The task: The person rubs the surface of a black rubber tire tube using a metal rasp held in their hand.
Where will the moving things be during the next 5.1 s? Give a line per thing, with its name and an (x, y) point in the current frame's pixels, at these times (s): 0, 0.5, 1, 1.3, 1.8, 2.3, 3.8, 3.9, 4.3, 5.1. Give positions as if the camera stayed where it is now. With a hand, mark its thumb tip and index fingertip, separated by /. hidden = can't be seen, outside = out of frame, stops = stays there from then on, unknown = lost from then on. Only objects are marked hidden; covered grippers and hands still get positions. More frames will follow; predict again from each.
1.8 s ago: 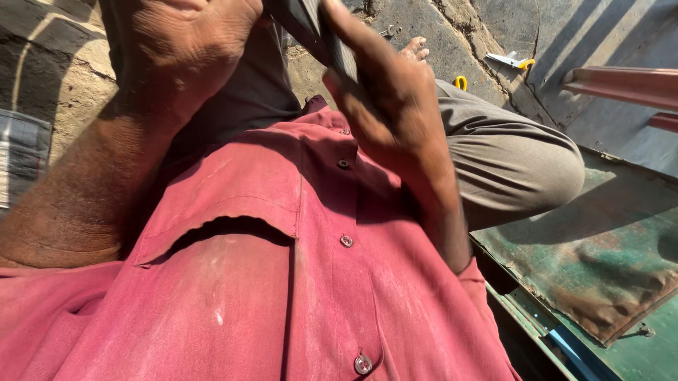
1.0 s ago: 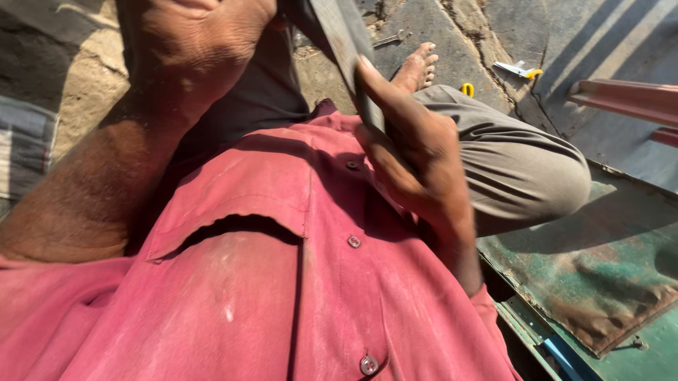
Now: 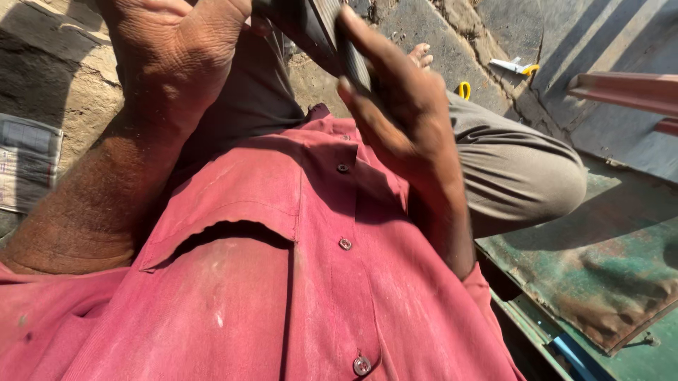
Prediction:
black rubber tire tube: (302, 28) (303, 29) (339, 23) (302, 29) (300, 31) (326, 10) (403, 24) (397, 28) (402, 32) (419, 48)
flat metal rasp: (341, 40) (346, 51) (338, 59) (337, 35) (341, 47) (473, 20) (470, 9) (462, 10) (465, 17) (465, 26)
left hand: outside/(229, 31) outside/(241, 13) (237, 1)/(234, 26) outside/(216, 31) outside/(210, 48) outside unknown
right hand: (357, 104)/(363, 37) (367, 128)/(366, 55) (367, 148)/(375, 84) (353, 100)/(360, 34) (373, 136)/(371, 69) (470, 65)/(474, 2) (443, 25)/outside (431, 31)/(431, 3) (447, 28)/outside (439, 33)/(444, 3)

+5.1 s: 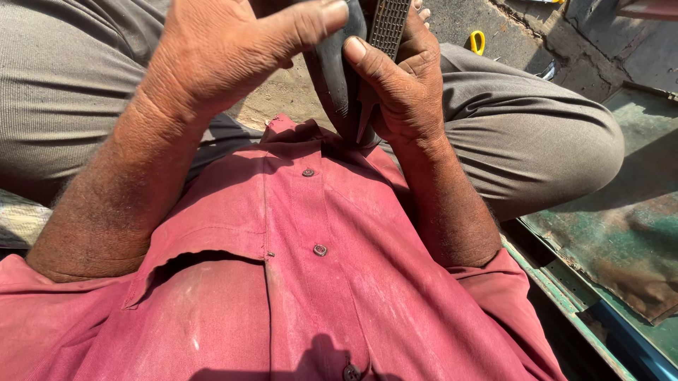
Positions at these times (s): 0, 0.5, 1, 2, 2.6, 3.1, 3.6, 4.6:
black rubber tire tube: (335, 72) (346, 79) (349, 82) (342, 106) (189, 64) (151, 95) (175, 66) (159, 58)
flat metal rasp: (387, 32) (398, 33) (449, 28) (428, 28) outside (238, 68) (233, 86) (243, 86)
left hand: (319, 19)/(302, 25) (338, 35)/(331, 33) (326, 31)/(301, 54) (267, 53)/(261, 60) (73, 78)/(49, 73) (70, 81)/(67, 90) (107, 71)/(113, 112) (55, 49)/(96, 84)
right hand: (355, 48)/(358, 7) (369, 52)/(370, 16) (428, 25)/(424, 7) (421, 46)/outside (401, 72)/outside (285, 133)/(270, 73) (300, 170)/(278, 105) (314, 181)/(299, 112)

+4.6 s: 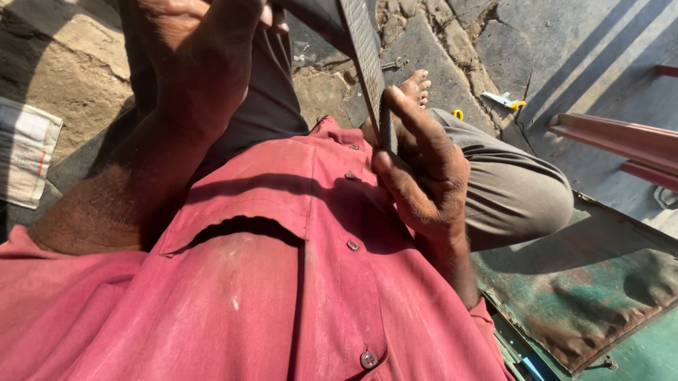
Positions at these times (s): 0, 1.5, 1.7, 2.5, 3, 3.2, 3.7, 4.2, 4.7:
black rubber tire tube: (323, 19) (313, 26) (358, 33) (357, 35) (361, 28) (325, 25) (370, 38) (342, 35) (364, 35)
flat metal rasp: (368, 64) (340, 47) (351, 61) (341, 65) (339, 49) (361, 61) (356, 71) (413, 71) (345, 60)
left hand: outside/(262, 19) outside/(233, 6) (272, 5)/(237, 12) outside/(270, 25) (286, 14)/(284, 33) (285, 8)/(268, 29) (278, 15)/(244, 22) (268, 3)/(250, 17) outside/(256, 30)
right hand: (387, 159)/(404, 96) (340, 83)/(355, 13) (358, 117)/(366, 50) (349, 118)/(353, 58) (355, 113)/(364, 51) (367, 137)/(378, 77) (378, 156)/(380, 95) (424, 153)/(428, 98) (364, 128)/(377, 66)

